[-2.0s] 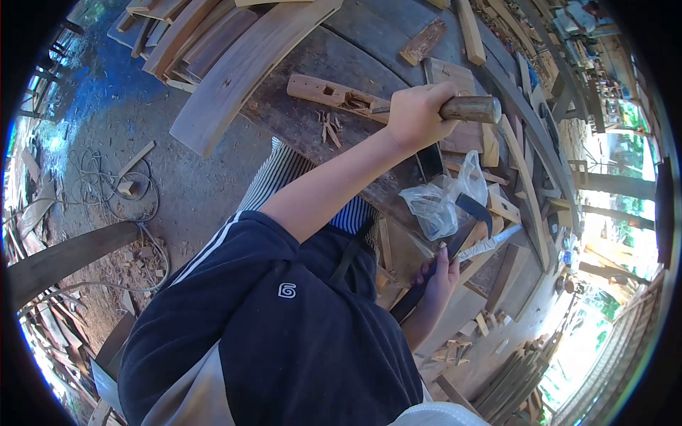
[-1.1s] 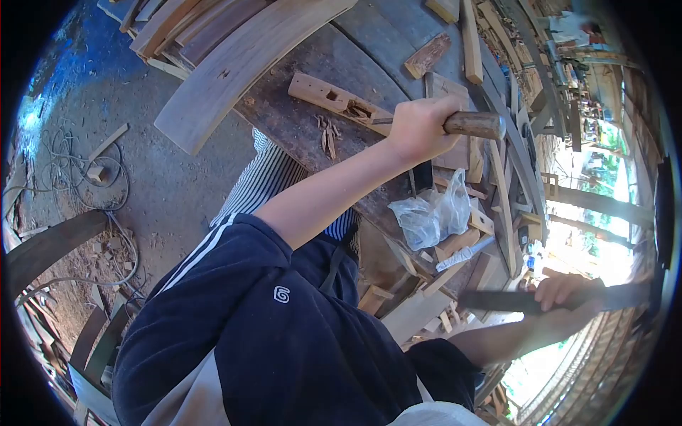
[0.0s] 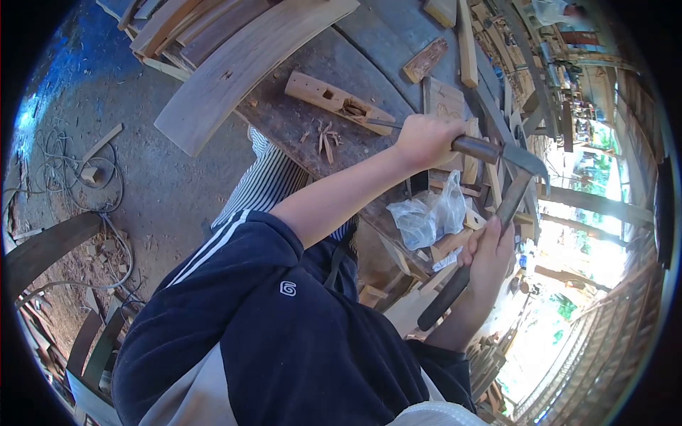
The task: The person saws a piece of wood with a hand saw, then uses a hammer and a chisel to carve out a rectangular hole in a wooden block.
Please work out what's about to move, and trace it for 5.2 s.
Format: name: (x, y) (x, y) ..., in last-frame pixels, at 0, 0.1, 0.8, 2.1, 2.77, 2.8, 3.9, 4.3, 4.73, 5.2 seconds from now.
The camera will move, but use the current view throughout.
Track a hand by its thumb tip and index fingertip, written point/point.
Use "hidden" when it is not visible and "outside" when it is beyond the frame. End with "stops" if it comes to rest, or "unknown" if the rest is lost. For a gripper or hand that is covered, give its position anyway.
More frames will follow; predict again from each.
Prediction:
wooden-handled chisel: (460, 144) (459, 144) (454, 149) (447, 154) (444, 152) (439, 150) (354, 102) (349, 106) (347, 109) (340, 98)
claw hammer with black grip: (492, 232) (500, 250) (515, 276) (459, 248) (456, 255) (454, 242) (415, 267) (408, 244) (377, 192) (366, 193)
wooden block with rectangular holes: (341, 102) (341, 102) (341, 102) (341, 102) (341, 102) (341, 102) (328, 92) (327, 95) (323, 98) (320, 97)
left hand: (456, 142)/(455, 135) (455, 142)/(454, 136) (446, 149)/(448, 138) (440, 153)/(439, 141) (431, 153)/(436, 139) (430, 154)/(435, 139) (363, 121)/(350, 101) (359, 119)/(352, 104) (360, 124)/(345, 112) (351, 114)/(339, 106)
right hand: (514, 221)/(497, 231) (512, 227)/(498, 236) (536, 259)/(517, 260) (464, 237)/(454, 242) (486, 241)/(471, 244) (477, 237)/(462, 242) (416, 259)/(412, 266) (408, 228)/(405, 230) (374, 176)/(381, 181) (364, 178)/(374, 179)

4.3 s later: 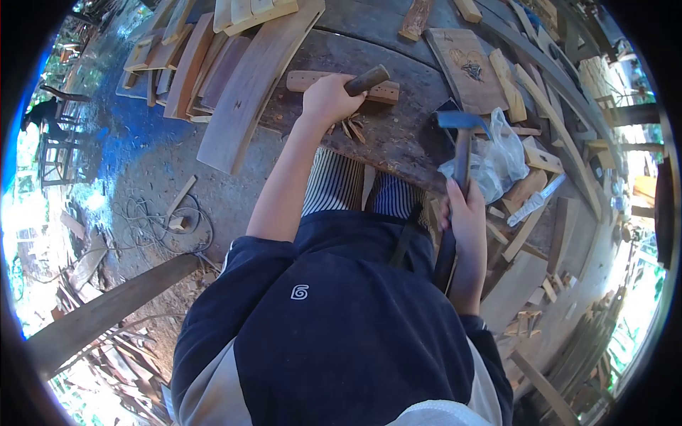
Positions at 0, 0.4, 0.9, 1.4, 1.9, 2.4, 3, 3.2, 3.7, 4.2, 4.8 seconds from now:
wooden-handled chisel: (354, 86) (353, 90) (342, 83) (313, 52) (338, 41) (377, 50) (408, 55) (429, 73) (437, 83) (437, 85) (440, 89)
claw hammer with black grip: (457, 197) (410, 154) (403, 159) (406, 158) (407, 157) (406, 159) (438, 165) (546, 208) (572, 237) (564, 235) (493, 194)
left hand: (367, 94)/(358, 84) (369, 98)/(355, 93) (357, 92)/(346, 91) (347, 48)/(337, 59) (365, 32)/(358, 41) (398, 44)/(389, 47) (421, 57)/(413, 52) (438, 77)/(430, 66) (442, 87)/(436, 76) (440, 86)/(433, 75) (442, 93)/(436, 82)
right hand: (450, 179)/(450, 184) (398, 139)/(411, 143) (393, 145)/(407, 143) (394, 144)/(408, 142) (395, 144)/(408, 142) (394, 145)/(408, 140) (434, 148)/(434, 150) (556, 194)/(541, 183) (577, 227)/(575, 206) (558, 216)/(537, 215) (523, 194)/(507, 194)

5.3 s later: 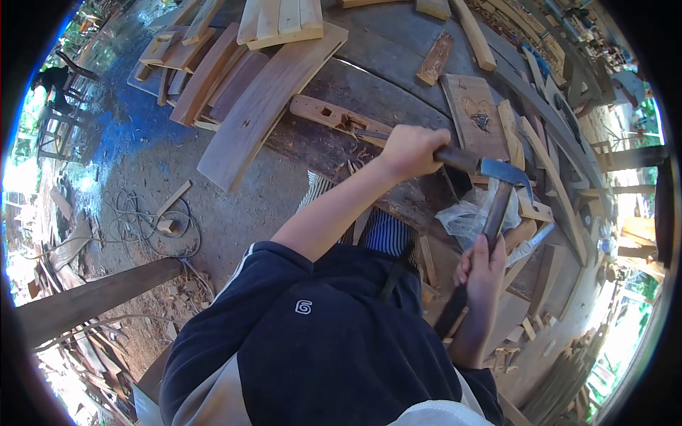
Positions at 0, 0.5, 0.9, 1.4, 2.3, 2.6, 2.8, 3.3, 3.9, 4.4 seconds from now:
wooden-handled chisel: (443, 154) (441, 184) (356, 133) (357, 130) (327, 114) (340, 121) (345, 120) (350, 60) (390, 93) (378, 93)
claw hammer with black grip: (483, 250) (523, 282) (498, 278) (488, 280) (480, 280) (481, 277) (479, 276) (479, 271) stops
wooden block with rectangular holes: (345, 120) (345, 120) (346, 123) (343, 126) (351, 121) (363, 125) (369, 130) (375, 134) stops
left hand: (443, 156)/(443, 146) (435, 179)/(442, 167) (366, 145)/(357, 130) (367, 143)/(356, 127) (331, 132)/(326, 106) (344, 135)/(340, 110) (345, 136)/(345, 112) (388, 63)/(373, 77) (419, 87)/(409, 101) (403, 82)/(394, 94)
right hand: (494, 236)/(483, 242) (553, 268)/(541, 259) (516, 262)/(505, 265) (499, 265)/(492, 268) (487, 267)/(484, 268) (487, 264)/(484, 263) (485, 262)/(482, 262) (483, 261)/(480, 262) (482, 264)/(479, 267) (478, 261)/(475, 265)

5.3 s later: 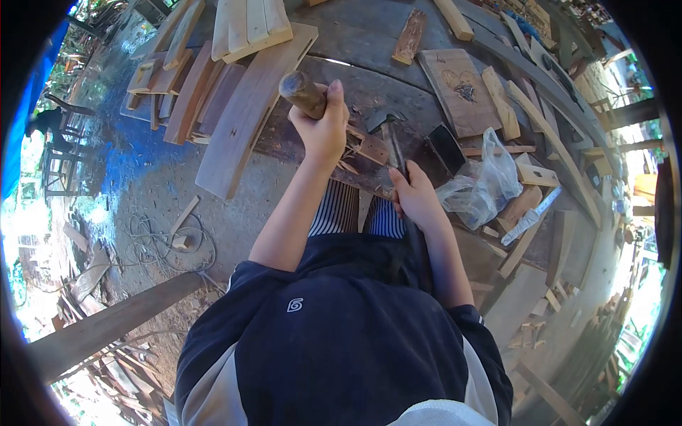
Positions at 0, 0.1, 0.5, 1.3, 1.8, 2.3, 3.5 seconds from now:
wooden-handled chisel: (312, 103) (319, 103) (333, 88) (335, 83) (403, 90) (412, 94) (276, 82)
claw hammer with black grip: (406, 192) (410, 194) (432, 207) (444, 223) (570, 213) (623, 185) (556, 246)
left hand: (338, 83)/(335, 97) (344, 84)/(340, 97) (358, 72)/(353, 86) (352, 67)/(351, 75) (411, 84)/(400, 86) (421, 94)/(409, 91) (302, 65)/(301, 83)
right hand: (393, 169)/(396, 177) (398, 173)/(401, 180) (426, 192)/(426, 198) (441, 211)/(440, 218) (567, 205)/(551, 189) (625, 152)/(600, 152) (563, 228)/(552, 229)

